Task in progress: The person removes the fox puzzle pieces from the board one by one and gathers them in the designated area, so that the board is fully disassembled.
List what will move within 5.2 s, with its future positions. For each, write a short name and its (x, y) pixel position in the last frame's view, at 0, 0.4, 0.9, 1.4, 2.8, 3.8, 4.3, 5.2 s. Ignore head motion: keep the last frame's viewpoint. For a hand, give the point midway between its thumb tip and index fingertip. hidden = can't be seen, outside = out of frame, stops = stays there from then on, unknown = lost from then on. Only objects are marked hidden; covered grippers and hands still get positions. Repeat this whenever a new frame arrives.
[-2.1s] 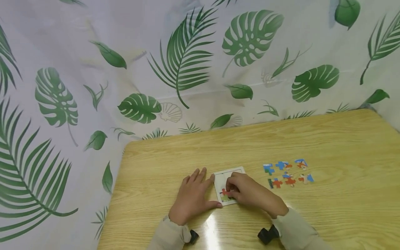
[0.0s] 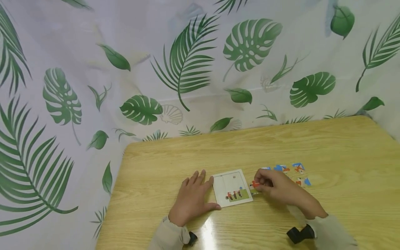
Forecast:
corner puzzle piece with orange fur and grass: (255, 187) (268, 191) (275, 198) (276, 201) hidden (277, 199) stops
puzzle piece with dark fox legs: (234, 197) (234, 197) (234, 197) (234, 197) (234, 197) (222, 198) stops
white square puzzle board: (233, 188) (233, 188) (233, 188) hidden (224, 190) (222, 190) (222, 190) hidden
right hand: (257, 182) (268, 183) (274, 190) (275, 192) (237, 187) (229, 194) stops

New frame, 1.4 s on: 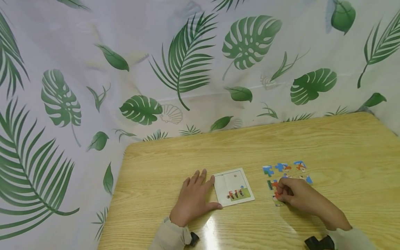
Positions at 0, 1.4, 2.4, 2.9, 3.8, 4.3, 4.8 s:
puzzle piece with dark fox legs: (235, 195) (235, 195) (223, 197) stops
right hand: (277, 191) (238, 186) (230, 193) (229, 192) (229, 191) (229, 192) (229, 194)

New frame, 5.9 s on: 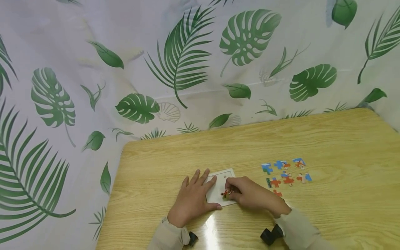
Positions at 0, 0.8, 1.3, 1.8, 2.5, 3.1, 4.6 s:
puzzle piece with dark fox legs: (227, 194) (248, 177) (286, 180) (290, 192) stops
right hand: (231, 190) (251, 174) (284, 174) (292, 184) (293, 186) (293, 190) (233, 185)

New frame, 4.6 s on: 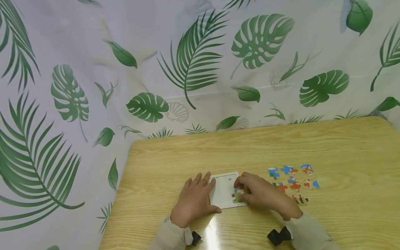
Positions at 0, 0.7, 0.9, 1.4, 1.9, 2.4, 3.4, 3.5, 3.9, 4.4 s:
green grass corner puzzle piece: (238, 197) (239, 196) (238, 195) (236, 193) (253, 185) (271, 183) (311, 185) (313, 187) (319, 197) (319, 196)
right hand: (239, 188) (240, 189) (239, 187) (238, 184) (253, 177) (269, 176) (305, 175) (307, 177) (314, 186) (314, 184)

